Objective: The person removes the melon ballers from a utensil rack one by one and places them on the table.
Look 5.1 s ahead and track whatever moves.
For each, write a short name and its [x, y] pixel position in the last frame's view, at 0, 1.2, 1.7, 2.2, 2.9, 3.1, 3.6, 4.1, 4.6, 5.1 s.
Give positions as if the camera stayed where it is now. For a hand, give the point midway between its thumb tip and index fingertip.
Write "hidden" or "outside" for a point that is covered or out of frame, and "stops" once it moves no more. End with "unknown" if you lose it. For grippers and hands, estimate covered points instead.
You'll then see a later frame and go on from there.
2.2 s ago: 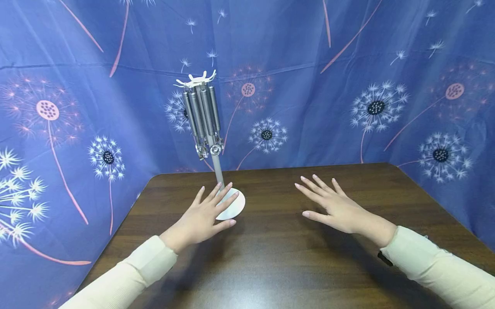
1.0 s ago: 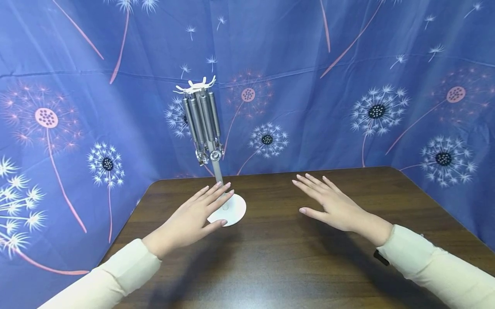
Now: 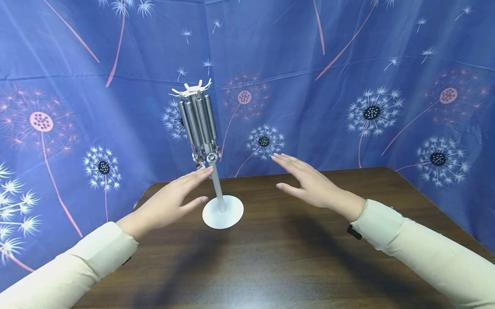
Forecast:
steel melon baller with oval scoop: [212, 124] [212, 124] [212, 124] [212, 124] [212, 124] [213, 124] [218, 121] [220, 120] [228, 120] [240, 131]
left hand: [213, 186] [176, 133] [165, 99] [173, 88] [174, 86] [175, 87] [175, 85] stops
right hand: [279, 172] [253, 144] [240, 130] [228, 122] [215, 121] [216, 123] [221, 120] [223, 117] [231, 118] [243, 130]

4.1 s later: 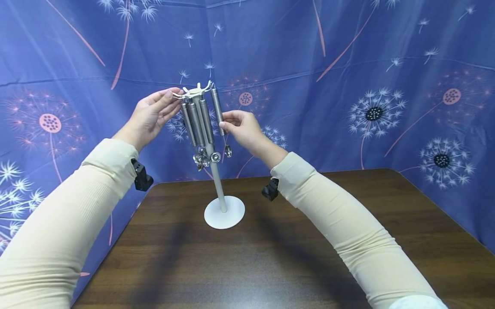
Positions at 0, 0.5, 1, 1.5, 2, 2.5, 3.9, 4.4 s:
steel melon baller with oval scoop: [220, 121] [229, 121] [240, 132] [249, 143] [252, 153] [253, 167] [255, 199] [252, 204]
right hand: [223, 118] [232, 119] [243, 131] [252, 141] [255, 153] [256, 166] [260, 198] [257, 202]

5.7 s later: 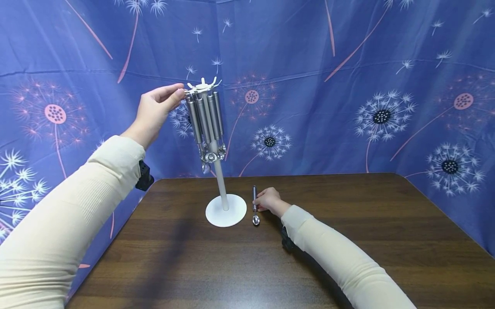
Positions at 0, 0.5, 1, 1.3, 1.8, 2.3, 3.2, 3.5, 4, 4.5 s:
steel melon baller with round scoop: [220, 121] [220, 121] [220, 121] [220, 121] [220, 121] [220, 121] [221, 121] [225, 117] [231, 116] [236, 121]
right hand: [259, 203] [259, 201] [259, 186] [256, 170] [244, 143] [233, 129] [226, 120] [228, 117] [233, 115] [238, 121]

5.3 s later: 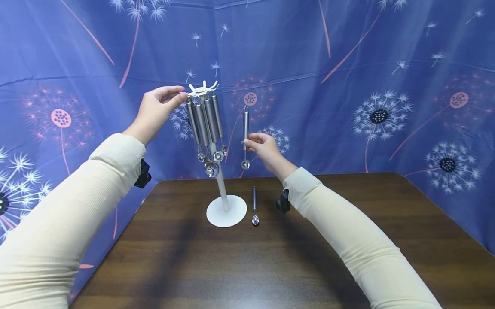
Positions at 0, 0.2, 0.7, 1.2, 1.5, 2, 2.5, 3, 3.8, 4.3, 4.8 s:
steel melon baller with round scoop: [246, 137] [250, 141] [252, 150] [257, 160] [258, 168] [260, 179] [263, 194] [263, 199] [263, 204] stops
right hand: [249, 139] [253, 142] [256, 151] [260, 162] [261, 170] [264, 181] [267, 195] [268, 200] [269, 203] stops

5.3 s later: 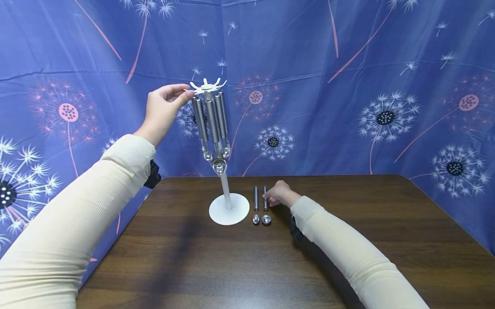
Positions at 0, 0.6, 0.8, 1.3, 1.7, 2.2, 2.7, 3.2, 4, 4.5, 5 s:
steel melon baller with oval scoop: [224, 123] [224, 123] [224, 123] [224, 123] [224, 123] [225, 122] [232, 116] [233, 114] [243, 133] [250, 139] [256, 148]
right hand: [272, 197] [264, 175] [257, 161] [246, 130] [232, 122] [229, 120] [235, 117] [237, 115] [246, 133] [254, 139] [259, 149]

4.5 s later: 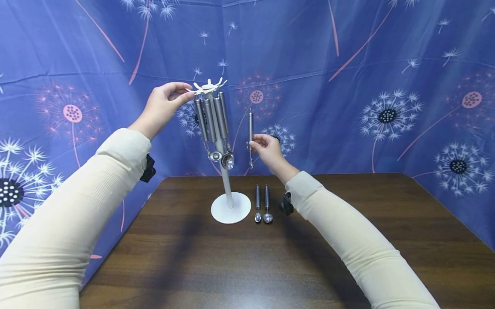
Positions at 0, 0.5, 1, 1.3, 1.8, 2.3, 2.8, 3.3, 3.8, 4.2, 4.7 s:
steel melon baller with oval scoop: [251, 138] [257, 147] [262, 156] [266, 163] [272, 172] [276, 183] [276, 193] [277, 200] stops
right hand: [255, 139] [260, 148] [265, 156] [269, 163] [275, 171] [280, 183] [280, 193] [281, 200] stops

